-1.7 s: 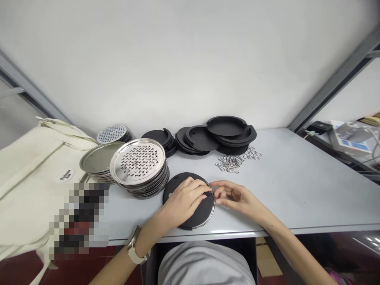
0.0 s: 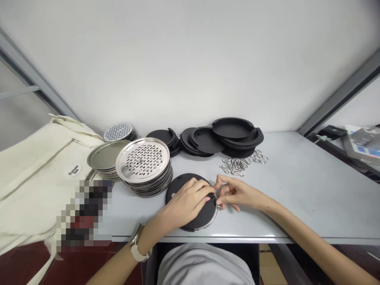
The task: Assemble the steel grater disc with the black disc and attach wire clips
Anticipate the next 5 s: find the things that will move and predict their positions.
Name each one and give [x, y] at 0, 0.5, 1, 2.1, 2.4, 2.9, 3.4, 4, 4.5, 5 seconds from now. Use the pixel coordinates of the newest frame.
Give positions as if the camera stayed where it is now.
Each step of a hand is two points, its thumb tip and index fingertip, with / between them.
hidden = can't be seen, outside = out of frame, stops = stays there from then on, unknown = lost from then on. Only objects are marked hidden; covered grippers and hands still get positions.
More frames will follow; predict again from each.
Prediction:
small wire clip: [216, 196] [216, 195] [217, 196] [216, 194] [214, 194] [215, 191] [215, 192] [213, 190] [215, 188] [214, 187]
left hand: [208, 198]/[217, 195] [208, 198]/[216, 194] [207, 198]/[217, 194] [207, 197]/[213, 190] [208, 198]/[213, 191] [208, 198]/[212, 191] [208, 198]/[212, 192] [213, 196]/[215, 197] [213, 192]/[214, 196] [214, 187]/[214, 196]
right hand: [216, 200]/[218, 192] [220, 201]/[217, 191] [220, 205]/[217, 192] [220, 203]/[215, 194] [219, 202]/[213, 193] [220, 198]/[215, 189] [218, 194]/[213, 191] [217, 191]/[213, 184] [218, 187]/[217, 183] [217, 189]/[217, 187]

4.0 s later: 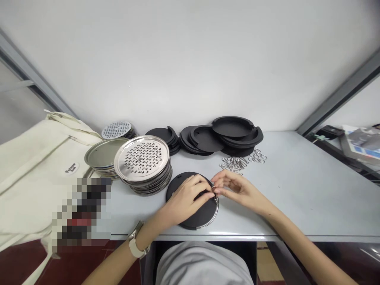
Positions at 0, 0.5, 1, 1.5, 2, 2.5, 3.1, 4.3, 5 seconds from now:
left hand: [213, 195]/[215, 195] [213, 191]/[214, 195] [214, 186]/[214, 195] [212, 179]/[210, 189] [214, 182]/[212, 190] [209, 180]/[209, 185] [208, 195]/[208, 193] stops
right hand: [217, 189]/[214, 183] [219, 186]/[218, 182] [218, 187]/[217, 186] [218, 188]/[222, 197] [217, 189]/[221, 197] [219, 187]/[228, 198] [218, 191]/[227, 201] [215, 189]/[223, 201] [215, 189]/[224, 198]

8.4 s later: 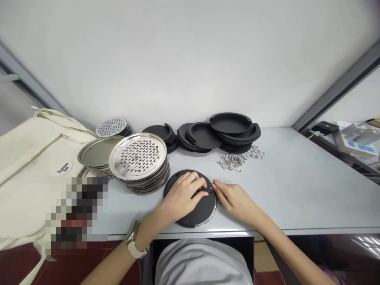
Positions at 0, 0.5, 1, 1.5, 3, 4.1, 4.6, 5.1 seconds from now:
left hand: [207, 192]/[206, 191] [206, 192]/[206, 190] [206, 192]/[206, 191] [206, 192]/[207, 191] [208, 193]/[218, 183] [216, 195]/[220, 187] [215, 190]/[218, 186] [211, 181]/[214, 184]

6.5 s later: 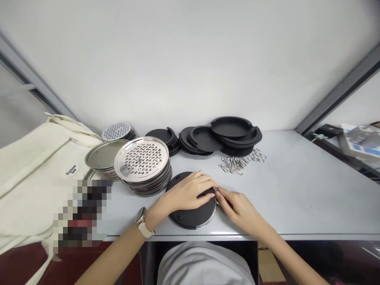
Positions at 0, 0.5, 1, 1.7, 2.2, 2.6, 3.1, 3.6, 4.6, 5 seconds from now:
left hand: [214, 195]/[220, 191] [213, 195]/[218, 190] [214, 195]/[217, 192] [213, 195]/[219, 190] [211, 186]/[215, 186] [212, 186]/[214, 187] [212, 182]/[212, 184] [213, 181]/[214, 183] [212, 189]/[211, 187] [201, 196]/[206, 193]
right hand: [217, 194]/[218, 205] [217, 194]/[214, 200] [217, 195]/[216, 202] [217, 193]/[222, 203] [216, 194]/[226, 203] [216, 197]/[224, 204] [218, 197]/[223, 200] [222, 188]/[222, 187] [217, 192]/[224, 203] [215, 192]/[226, 204]

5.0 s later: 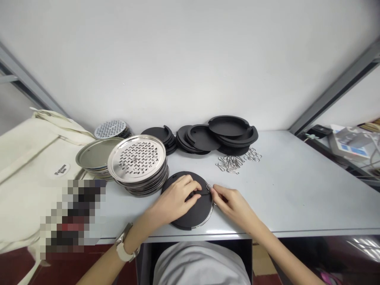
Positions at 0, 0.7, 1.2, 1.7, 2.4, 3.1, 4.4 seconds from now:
black disc with steel grater rim: [187, 200] [193, 211] stops
left hand: [198, 195]/[202, 193] [203, 200]/[204, 197] stops
right hand: [212, 192]/[222, 203] [213, 185]/[221, 195] [210, 184]/[221, 195] [213, 189]/[220, 197] [213, 189]/[220, 198] [213, 190]/[217, 198] [215, 191]/[219, 201]

